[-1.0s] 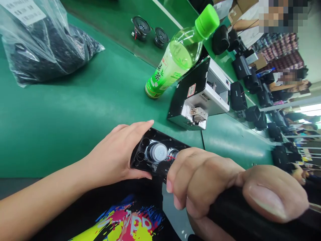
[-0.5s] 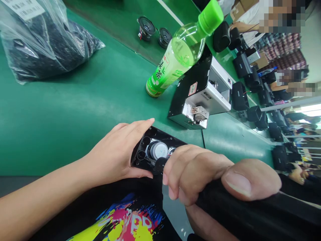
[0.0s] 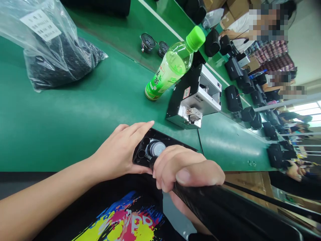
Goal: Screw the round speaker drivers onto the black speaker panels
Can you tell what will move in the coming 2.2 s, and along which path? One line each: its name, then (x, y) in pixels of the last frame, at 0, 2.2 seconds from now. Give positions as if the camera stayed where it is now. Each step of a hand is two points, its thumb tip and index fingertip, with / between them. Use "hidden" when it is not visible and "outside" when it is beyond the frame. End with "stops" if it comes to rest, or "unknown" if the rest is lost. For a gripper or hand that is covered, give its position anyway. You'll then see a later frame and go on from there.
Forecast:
black electric screwdriver: (216, 204) (227, 112)
left hand: (151, 170)/(155, 121) (106, 162)/(128, 102)
right hand: (158, 228)/(160, 192) (232, 113)/(215, 108)

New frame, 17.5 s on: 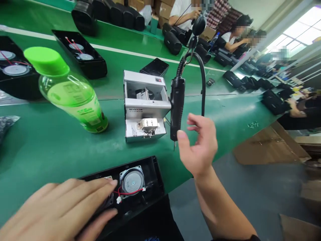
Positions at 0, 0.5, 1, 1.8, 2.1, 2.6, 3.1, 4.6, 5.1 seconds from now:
black electric screwdriver: (177, 107) (184, 106) (278, 77) hidden hidden (162, 129) (181, 152) hidden (183, 221)
black speaker panel: hidden hidden (107, 191) (107, 197) (102, 199) (101, 201) hidden (107, 196) (100, 198)
round silver speaker driver: (132, 181) (135, 181) (136, 180) (137, 180) (136, 181) (137, 182) hidden (138, 178) (137, 178)
right hand: (183, 131)/(186, 117) (180, 107)/(174, 106) unknown

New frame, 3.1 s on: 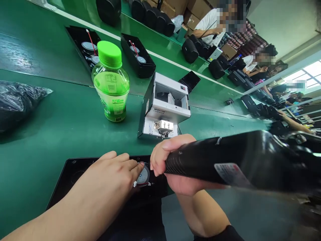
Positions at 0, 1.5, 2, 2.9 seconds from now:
black electric screwdriver: (226, 159) hidden (217, 217) hidden

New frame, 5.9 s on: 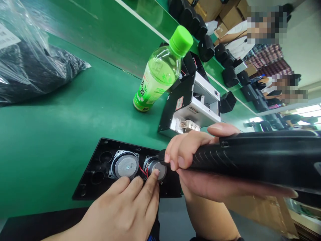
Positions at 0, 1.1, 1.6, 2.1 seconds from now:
black speaker panel: (128, 171) (134, 172) (131, 167) (135, 170)
left hand: (148, 199)/(158, 185) (126, 169)/(134, 162) (113, 168)/(138, 160) (123, 165)/(138, 164)

